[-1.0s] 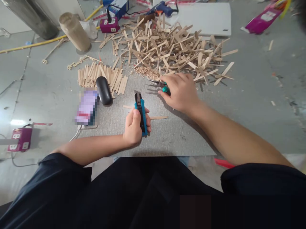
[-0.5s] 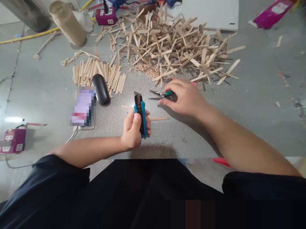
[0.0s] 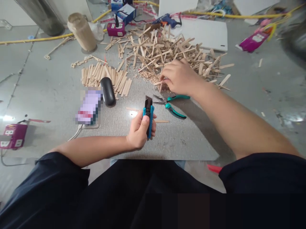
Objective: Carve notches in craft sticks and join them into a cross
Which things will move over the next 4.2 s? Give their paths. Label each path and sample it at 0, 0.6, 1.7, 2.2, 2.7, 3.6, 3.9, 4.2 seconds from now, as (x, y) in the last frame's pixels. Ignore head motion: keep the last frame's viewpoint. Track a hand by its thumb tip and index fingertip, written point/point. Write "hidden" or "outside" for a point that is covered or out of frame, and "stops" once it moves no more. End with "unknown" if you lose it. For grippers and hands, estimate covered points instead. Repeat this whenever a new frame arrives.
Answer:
blue and black utility knife: (149, 118) (149, 116) (210, 92) (177, 124) (171, 126) (172, 129) (172, 129) (173, 126)
wooden craft stick: (159, 122) (159, 122) (157, 124) (156, 105) (160, 108) stops
left hand: (148, 113)/(153, 119) (148, 113)/(153, 118) (152, 123)/(149, 123) (157, 105)/(153, 110) (159, 112)/(156, 118) (159, 115)/(156, 119) stops
right hand: (162, 81)/(159, 84) (165, 45)/(163, 42) (213, 75)/(201, 87) (166, 115)/(166, 116) (158, 120)/(159, 119) (158, 116)/(164, 124) (157, 115)/(165, 124) (158, 110)/(166, 123)

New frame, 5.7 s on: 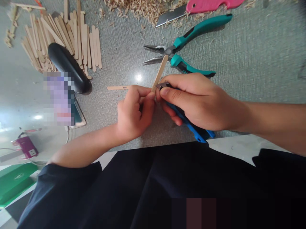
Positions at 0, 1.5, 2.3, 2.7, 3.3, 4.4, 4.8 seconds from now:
blue and black utility knife: (185, 115) (188, 111) (188, 113) (193, 121) (196, 114) (189, 112) (189, 113)
right hand: (146, 92)/(168, 104) (153, 91)/(163, 105) (151, 92)/(165, 107) (145, 92)/(170, 107) (151, 93)/(166, 106) (149, 92)/(162, 102) (152, 93)/(165, 107)

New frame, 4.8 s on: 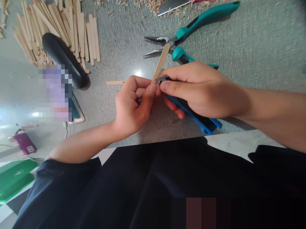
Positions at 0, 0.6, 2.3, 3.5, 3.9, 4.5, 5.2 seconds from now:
blue and black utility knife: (190, 107) (200, 102) (180, 119) hidden (176, 120) (184, 108) (186, 101)
wooden craft stick: (157, 71) (161, 101) (145, 100) (144, 100) (128, 89) (146, 81) (150, 81)
left hand: (157, 81)/(151, 93) (162, 116)/(156, 115) (145, 132)/(152, 111) (143, 129)/(148, 116) (141, 106)/(139, 100) (159, 89)/(153, 101) (151, 91)/(154, 101)
right hand: (152, 87)/(166, 101) (166, 83)/(170, 92) (150, 104)/(156, 111) unknown

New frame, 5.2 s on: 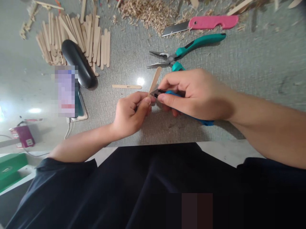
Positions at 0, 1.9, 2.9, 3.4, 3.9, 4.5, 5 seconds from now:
blue and black utility knife: (182, 107) (181, 100) (177, 107) (179, 115) (177, 117) (192, 106) (186, 100)
wooden craft stick: (153, 87) (155, 87) (152, 90) (150, 87) (150, 87) (149, 101) (156, 105)
left hand: (153, 95)/(154, 105) (164, 99)/(152, 104) (154, 101)/(148, 108) (152, 99)/(149, 102) (153, 100)/(144, 101) (153, 104)/(145, 99) (144, 139)/(155, 124)
right hand: (155, 99)/(159, 101) (158, 99)/(164, 105) (154, 101)/(159, 108) (152, 99)/(161, 110) (148, 98)/(159, 109) (162, 95)/(165, 99) (162, 93)/(163, 94)

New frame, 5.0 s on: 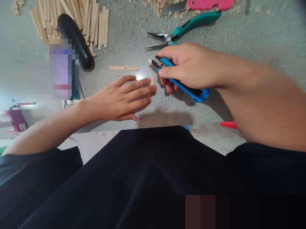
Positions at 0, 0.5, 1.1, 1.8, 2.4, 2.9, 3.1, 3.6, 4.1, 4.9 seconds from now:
blue and black utility knife: (181, 81) (165, 102) (157, 108) (161, 113) (169, 114) (175, 116) (178, 116) (163, 99) (160, 92) (155, 89)
wooden craft stick: (152, 87) (140, 99) (138, 97) (139, 97) (139, 97) (139, 96) (138, 97) stops
left hand: (140, 120)/(150, 107) (136, 129)/(144, 106) (135, 134)/(145, 108) (133, 129)/(145, 105) (132, 127)/(144, 106) (134, 128)/(143, 106) (134, 127)/(144, 104) (132, 128)/(144, 105) (132, 126)/(143, 105) (134, 129)/(144, 104)
right hand: (159, 75)/(159, 75) (148, 100)/(151, 101) (145, 106)/(149, 108) (146, 104)/(149, 108) unknown

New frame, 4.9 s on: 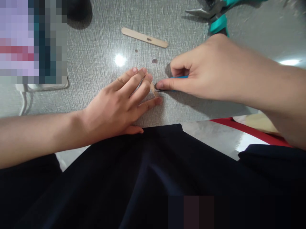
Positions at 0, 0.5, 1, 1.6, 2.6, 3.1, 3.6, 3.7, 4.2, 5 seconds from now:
blue and black utility knife: (183, 78) (184, 78) (185, 81) (186, 82) (186, 101) (186, 101) (187, 106) (188, 106) (200, 111) (196, 108)
right hand: (158, 85)/(187, 84) (159, 85)/(183, 83) (160, 86)/(185, 85) (159, 83)/(184, 84) (165, 96)/(171, 105) (165, 96)/(164, 104) (170, 102)/(165, 101) (177, 106)/(167, 100) (167, 95)/(168, 105) (162, 92)/(176, 104)

